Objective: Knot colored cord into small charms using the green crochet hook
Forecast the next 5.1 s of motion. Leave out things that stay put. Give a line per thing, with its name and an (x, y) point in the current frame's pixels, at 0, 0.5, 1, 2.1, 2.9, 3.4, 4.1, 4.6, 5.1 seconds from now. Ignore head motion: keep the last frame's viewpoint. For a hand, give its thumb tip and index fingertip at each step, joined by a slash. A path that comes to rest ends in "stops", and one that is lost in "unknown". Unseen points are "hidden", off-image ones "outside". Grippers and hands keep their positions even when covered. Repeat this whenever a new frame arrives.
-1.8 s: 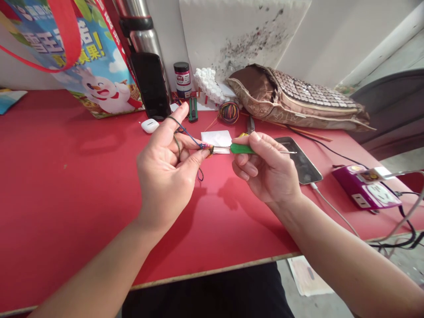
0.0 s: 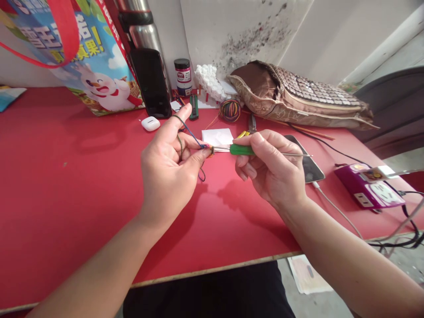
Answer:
green crochet hook: (247, 151) (243, 149) (243, 148) (234, 162) (242, 155) (247, 153) (253, 151) (258, 151) (262, 151)
multicolored knotted cord charm: (207, 148) (214, 148) (218, 147) (213, 151) (216, 156) (213, 153) stops
left hand: (212, 147)/(192, 105) (216, 148)/(191, 106) (220, 149)/(196, 108) (220, 149)/(193, 114) (225, 151)/(203, 119) (220, 147)/(198, 113) (224, 148)/(198, 109) (223, 147)/(198, 112) (223, 149)/(202, 117)
right hand: (250, 130)/(241, 147) (247, 132)/(233, 142) (249, 131)/(229, 136) (226, 158)/(212, 144) (251, 144)/(228, 142) (255, 139)/(233, 142) (256, 135)/(235, 142) (260, 135)/(240, 142) (261, 138)/(244, 140)

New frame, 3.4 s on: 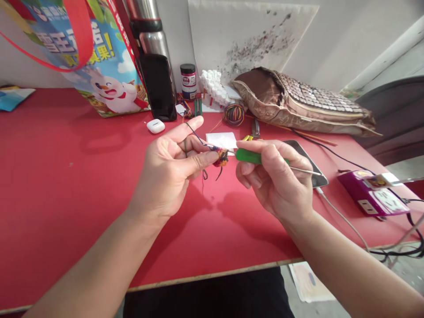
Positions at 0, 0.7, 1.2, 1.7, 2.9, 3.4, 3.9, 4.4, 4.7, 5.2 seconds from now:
green crochet hook: (256, 158) (262, 156) (267, 156) (271, 156) (273, 158) (257, 153) (250, 152) (242, 152) (240, 151) (245, 153)
multicolored knotted cord charm: (220, 156) (219, 155) (219, 156) (219, 157) (222, 166) (224, 154) (225, 152) (222, 153) (217, 150) (216, 150)
left hand: (229, 151)/(205, 117) (232, 152)/(205, 113) (232, 151)/(206, 116) (231, 153)/(210, 121) (237, 162)/(225, 128) (233, 153)/(212, 120) (232, 149)/(212, 111) (226, 148)/(205, 122) (227, 149)/(205, 120) (229, 152)/(208, 119)
right hand: (264, 144)/(242, 146) (265, 141)/(243, 146) (269, 141)/(248, 147) (270, 143)/(253, 145) (274, 140)/(253, 150) (264, 132)/(243, 141) (255, 135)/(239, 141) (246, 131)/(230, 139) (244, 136)/(228, 140) (251, 144)/(229, 144)

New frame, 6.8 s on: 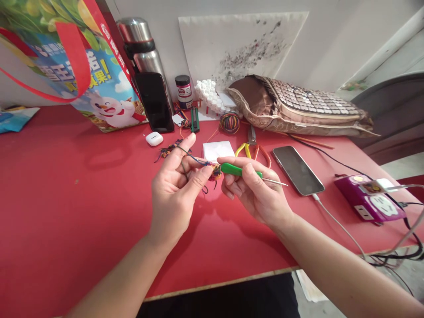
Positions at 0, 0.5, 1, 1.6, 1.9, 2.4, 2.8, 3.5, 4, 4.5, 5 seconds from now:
green crochet hook: (239, 171) (234, 174) (234, 171) (234, 181) (228, 189) (235, 183) (239, 180) (235, 172) (238, 173) (241, 175) (243, 176)
multicolored knotted cord charm: (215, 170) (212, 173) (211, 170) (213, 176) (211, 175) (209, 174) (205, 172) (196, 166) (198, 167) (197, 168) (195, 171)
left hand: (214, 164)/(195, 135) (215, 166)/(202, 140) (216, 162)/(203, 143) (222, 172)/(205, 141) (222, 175)/(207, 144) (215, 170)/(203, 144) (213, 168)/(200, 141) (205, 163)/(192, 138) (204, 163)/(193, 136) (203, 166)/(197, 138) (201, 164)/(200, 139)
right hand: (243, 163)/(222, 160) (237, 166)/(221, 161) (233, 174)/(223, 158) (226, 179)/(215, 169) (221, 190)/(210, 175) (231, 182)/(217, 171) (237, 177)/(225, 166) (229, 169)/(216, 162) (231, 170)/(221, 163) (235, 171)/(225, 163) (236, 171)/(225, 166)

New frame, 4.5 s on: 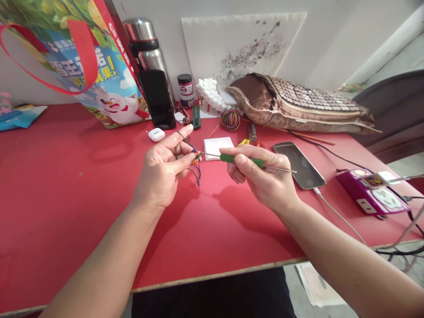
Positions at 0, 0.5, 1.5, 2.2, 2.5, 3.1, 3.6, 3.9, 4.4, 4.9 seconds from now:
green crochet hook: (239, 161) (241, 162) (244, 168) (235, 164) (237, 160) (239, 163) (233, 166) (243, 166) (249, 163) (250, 166)
multicolored knotted cord charm: (197, 158) (195, 161) (200, 174) (210, 167) (209, 167) (207, 162) (211, 168) (209, 176) (204, 174) (199, 178)
left hand: (203, 155)/(198, 129) (201, 153)/(201, 130) (217, 162)/(221, 149) (216, 157)/(213, 132) (215, 155)/(211, 132) (217, 158)/(202, 133) (221, 167)/(213, 138) (221, 172)/(219, 141) (214, 171)/(217, 137) (203, 180)/(222, 150)
right hand: (234, 158)/(224, 150) (234, 158)/(224, 153) (236, 165)/(228, 167) (234, 153)/(221, 159) (237, 149)/(225, 152) (235, 155)/(222, 154) (231, 166)/(215, 159) (240, 157)/(226, 159) (249, 151)/(234, 160) (247, 157)/(234, 164)

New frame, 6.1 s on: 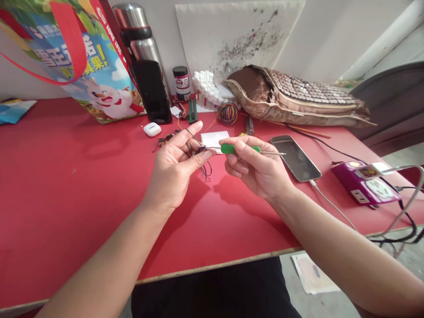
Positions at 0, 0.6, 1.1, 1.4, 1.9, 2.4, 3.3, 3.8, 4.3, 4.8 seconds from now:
multicolored knotted cord charm: (203, 154) (210, 157) (210, 163) (209, 162) (217, 164) (215, 158) (208, 155) stops
left hand: (218, 151)/(206, 125) (221, 161)/(217, 135) (221, 161)/(225, 151) (216, 163)/(223, 155) (222, 165)/(223, 152) (217, 160)/(228, 148) (212, 161)/(222, 146) (214, 155)/(216, 141) (213, 152)/(215, 138) (217, 154)/(223, 145)
right hand: (234, 140)/(226, 144) (233, 141)/(226, 146) (231, 143)/(224, 147) (231, 142)/(223, 147) (234, 146)/(226, 155) (234, 144)/(226, 146) (232, 144)/(225, 146) (233, 142)/(225, 142) (233, 143)/(225, 143) (233, 147)/(225, 149)

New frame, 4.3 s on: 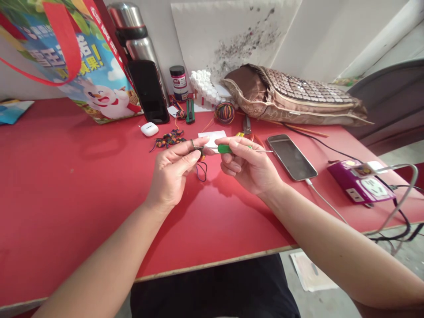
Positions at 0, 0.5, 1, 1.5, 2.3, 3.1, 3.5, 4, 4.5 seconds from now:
green crochet hook: (231, 149) (232, 153) (231, 150) (230, 151) (224, 156) (240, 153) (236, 152) (233, 154) (225, 157)
multicolored knotted cord charm: (200, 156) (203, 156) (206, 158) (204, 159) (199, 161) (191, 168) (199, 167) (203, 162) (206, 159)
left hand: (207, 152)/(210, 138) (212, 154)/(217, 145) (210, 155)/(208, 137) (210, 155)/(201, 134) (206, 155)/(202, 132) (199, 161)/(207, 139) (209, 164)/(210, 141) (209, 157)/(204, 134) (211, 153)/(204, 139)
right hand: (227, 143)/(219, 143) (228, 147)/(220, 148) (227, 144)/(219, 143) (225, 143)/(217, 146) (220, 154)/(203, 147) (236, 144)/(224, 146) (233, 143)/(220, 147) (229, 145)/(218, 148) (221, 152)/(208, 147)

